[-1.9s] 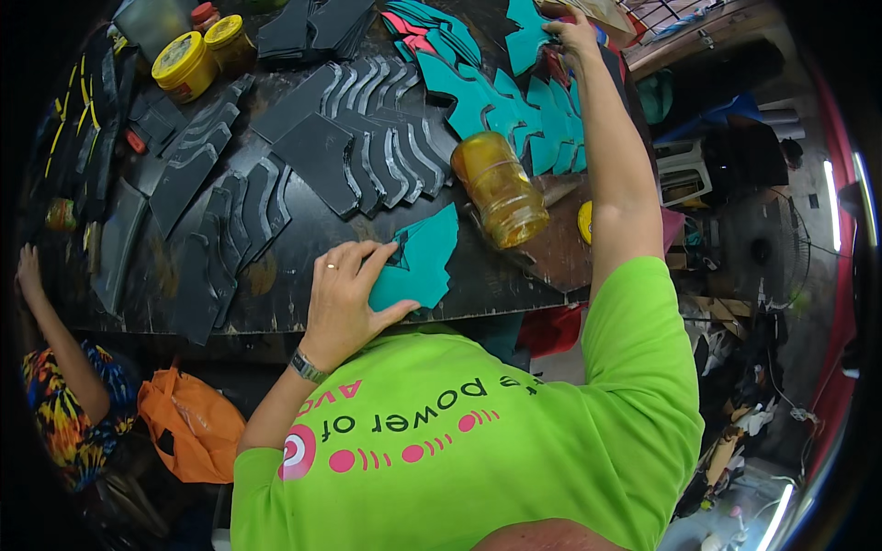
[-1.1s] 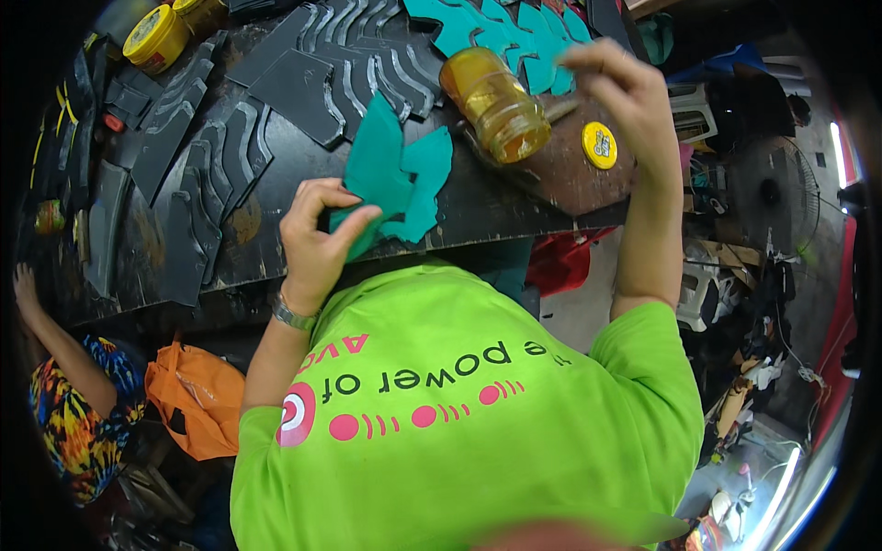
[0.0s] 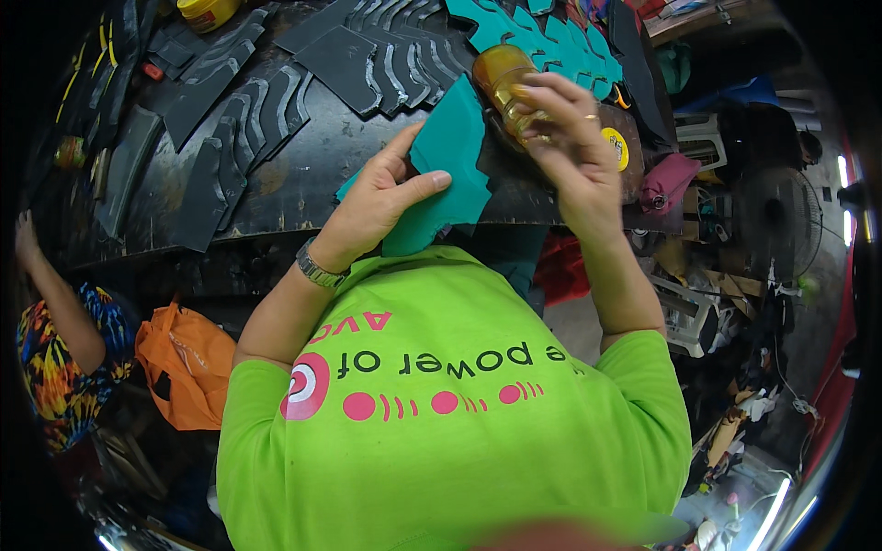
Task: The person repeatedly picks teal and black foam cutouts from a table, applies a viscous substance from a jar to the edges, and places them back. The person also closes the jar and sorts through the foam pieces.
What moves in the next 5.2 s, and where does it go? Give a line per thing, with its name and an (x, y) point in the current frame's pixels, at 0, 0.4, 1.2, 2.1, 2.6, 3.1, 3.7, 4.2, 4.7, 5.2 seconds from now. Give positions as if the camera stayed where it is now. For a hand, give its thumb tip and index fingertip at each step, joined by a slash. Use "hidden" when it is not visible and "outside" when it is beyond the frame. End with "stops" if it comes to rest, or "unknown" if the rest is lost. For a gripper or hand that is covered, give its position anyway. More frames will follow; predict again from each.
teal foam cutout: (441, 168) (445, 175) (448, 177) (395, 135) (441, 138) (444, 137) (442, 137) (443, 136) (430, 122) (447, 128)
left hand: (444, 176)/(444, 121) (447, 184)/(444, 116) (447, 173)/(450, 113) (384, 118)/(397, 87) (432, 161)/(446, 143) (451, 173)/(454, 144) (447, 170)/(454, 143) (439, 163)/(453, 140) (427, 141)/(442, 122) (451, 183)/(449, 154)
right hand: (539, 144)/(524, 93) (498, 134)/(468, 91) (497, 169)/(482, 127) (532, 166)/(526, 147) (539, 183)/(545, 128) (538, 169)/(539, 125) (487, 169)/(483, 121) (487, 177)/(470, 153) (468, 201)/(449, 198) (501, 129)/(534, 54)

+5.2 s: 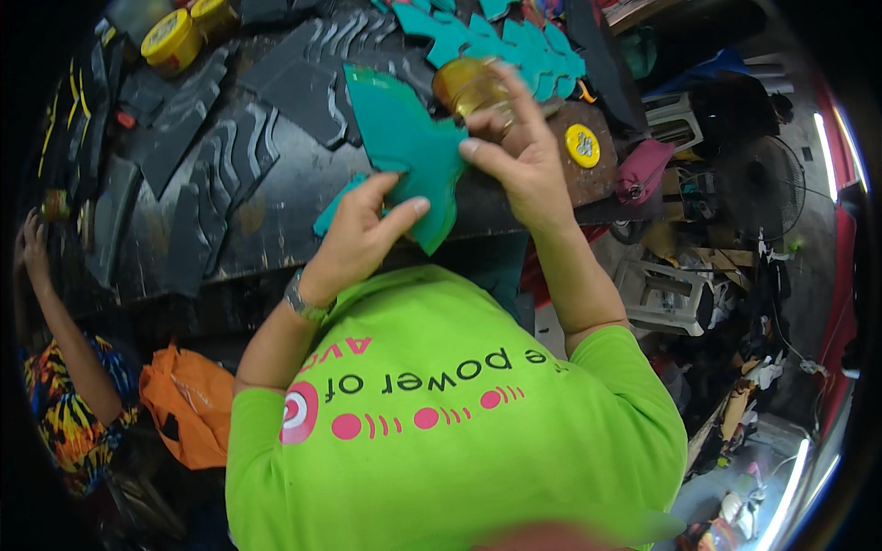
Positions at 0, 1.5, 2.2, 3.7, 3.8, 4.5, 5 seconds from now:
teal foam cutout: (335, 209) (335, 209) (407, 180) (407, 201) (404, 198) (392, 186) (382, 165)
left hand: (422, 204)/(417, 174) (386, 198)/(377, 166) (418, 187)/(406, 150) (406, 158)/(423, 136) (401, 148)/(419, 131) (394, 142)/(415, 129) (356, 121)/(362, 100)
right hand: (462, 146)/(488, 64) (548, 131)/(529, 117) (516, 200)/(507, 153) (464, 174)/(442, 143) (460, 179)/(436, 153) (436, 217)/(408, 207) (443, 208)/(501, 121)

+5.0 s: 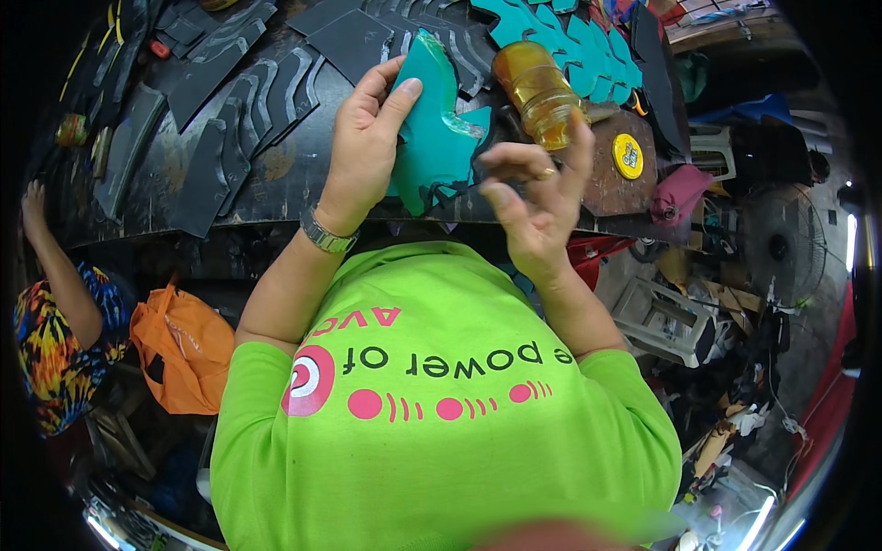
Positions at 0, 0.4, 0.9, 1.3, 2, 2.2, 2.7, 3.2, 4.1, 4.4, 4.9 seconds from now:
teal foam cutout: (433, 131) (449, 144) (443, 128) (450, 128) (455, 128) (457, 126) (455, 117) (451, 103) outside outside hidden
left hand: (412, 81)/(420, 62) (449, 174)/(461, 155) (441, 155)/(452, 131) (455, 154)/(467, 140) (450, 146)/(470, 135) (445, 141)/(471, 131) (443, 130)/(466, 118) (462, 148)/(467, 137) (425, 187)/(423, 160) (422, 182)/(422, 159) (456, 169)/(453, 111)
right hand: (487, 189)/(567, 113) (528, 176)/(547, 110) (556, 188)/(557, 137) (594, 193)/(605, 153) (500, 166)/(488, 121) (498, 167)/(485, 137) (490, 194)/(473, 185) (536, 121)/(605, 50) outside outside (559, 194)/(556, 153)

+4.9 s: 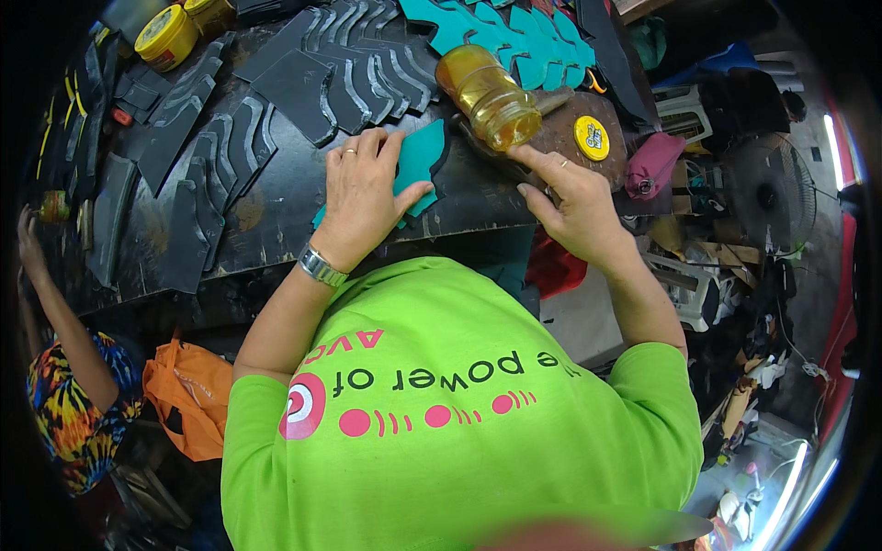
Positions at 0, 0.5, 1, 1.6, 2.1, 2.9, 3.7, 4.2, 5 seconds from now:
teal and black foam cutout: (412, 165) (414, 153) (421, 194) (414, 188) (405, 182) (407, 162) (393, 139) (409, 141) (404, 136)
left hand: (419, 185)/(406, 130) (415, 154)/(404, 126) (427, 172)/(434, 127) (404, 147)/(424, 116) (406, 142)/(428, 123) (402, 150)/(410, 122) (403, 175)/(410, 147) (417, 180)/(424, 149) (400, 165)/(417, 144)
right hand: (523, 192)/(512, 152) (536, 179)/(518, 150) (494, 134)/(465, 99) (470, 169)/(445, 153) (456, 190)/(423, 195) (457, 196)/(527, 100) (546, 169)/(520, 132) (460, 179)/(457, 117) (458, 193)/(440, 165)

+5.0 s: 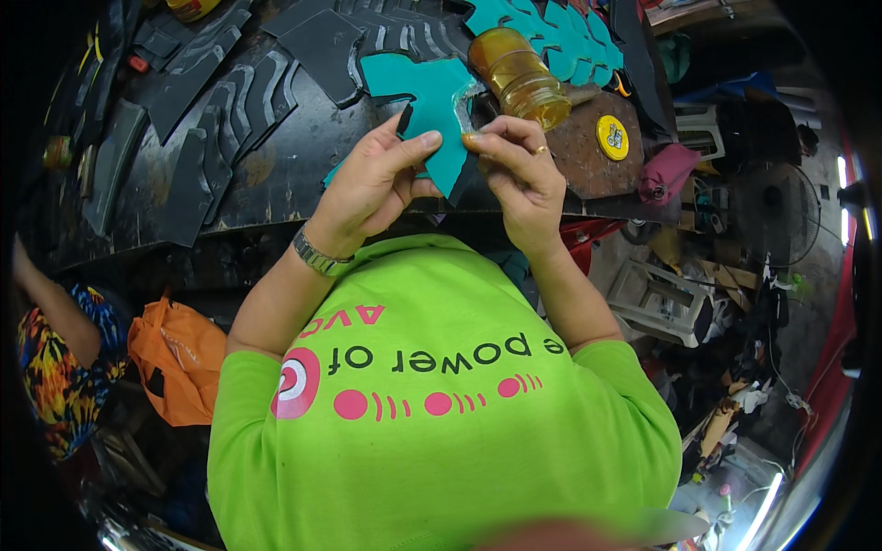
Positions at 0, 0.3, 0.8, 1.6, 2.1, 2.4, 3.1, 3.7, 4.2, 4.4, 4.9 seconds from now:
teal and black foam cutout: (430, 107) (421, 96) (419, 103) outside outside hidden hidden hidden hidden hidden hidden
teal and black foam cutout: (335, 175) (335, 175) (335, 175) (335, 175) (335, 175) (335, 175) (452, 120) (450, 143) (444, 145) (440, 142) (425, 140)
left hand: (426, 134)/(444, 115) (420, 115)/(433, 96) (423, 141)/(434, 108) (414, 182)/(410, 145) (416, 186)/(413, 148) (409, 177)/(408, 132) (434, 139)/(430, 98) (439, 126)/(450, 98) (438, 119)/(453, 97) (431, 112)/(446, 93) (427, 100)/(444, 92)
right hand: (479, 171)/(468, 138) (462, 195)/(434, 188) (501, 134)/(505, 86) outside outside (583, 64)/(560, 36) (567, 175)/(546, 146) (504, 138)/(486, 81) (502, 161)/(484, 117) (488, 173)/(462, 141) (475, 191)/(441, 197)

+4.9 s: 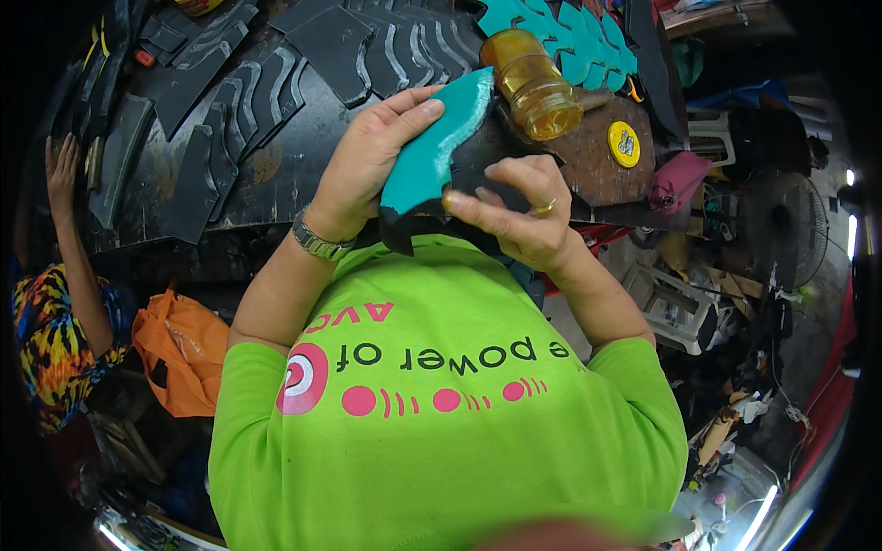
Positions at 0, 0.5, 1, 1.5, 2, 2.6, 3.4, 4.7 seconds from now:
teal and black foam cutout: (430, 152) (431, 169) (466, 108) (544, 100) (546, 106) (545, 107) (439, 124) (446, 122)
left hand: (436, 102)/(454, 93) (441, 121)/(464, 98) (457, 91)/(458, 46) (484, 151)/(479, 132) (485, 154)/(487, 143) (486, 152)/(487, 136) (444, 166)/(445, 129) (442, 146)/(460, 121)
right hand: (483, 196)/(448, 202) (520, 148)/(495, 104) (469, 174)/(545, 84) (539, 140)/(622, 75) (542, 146)/(616, 80) (543, 145)/(612, 81) (553, 173)/(543, 128) (501, 157)/(479, 119)

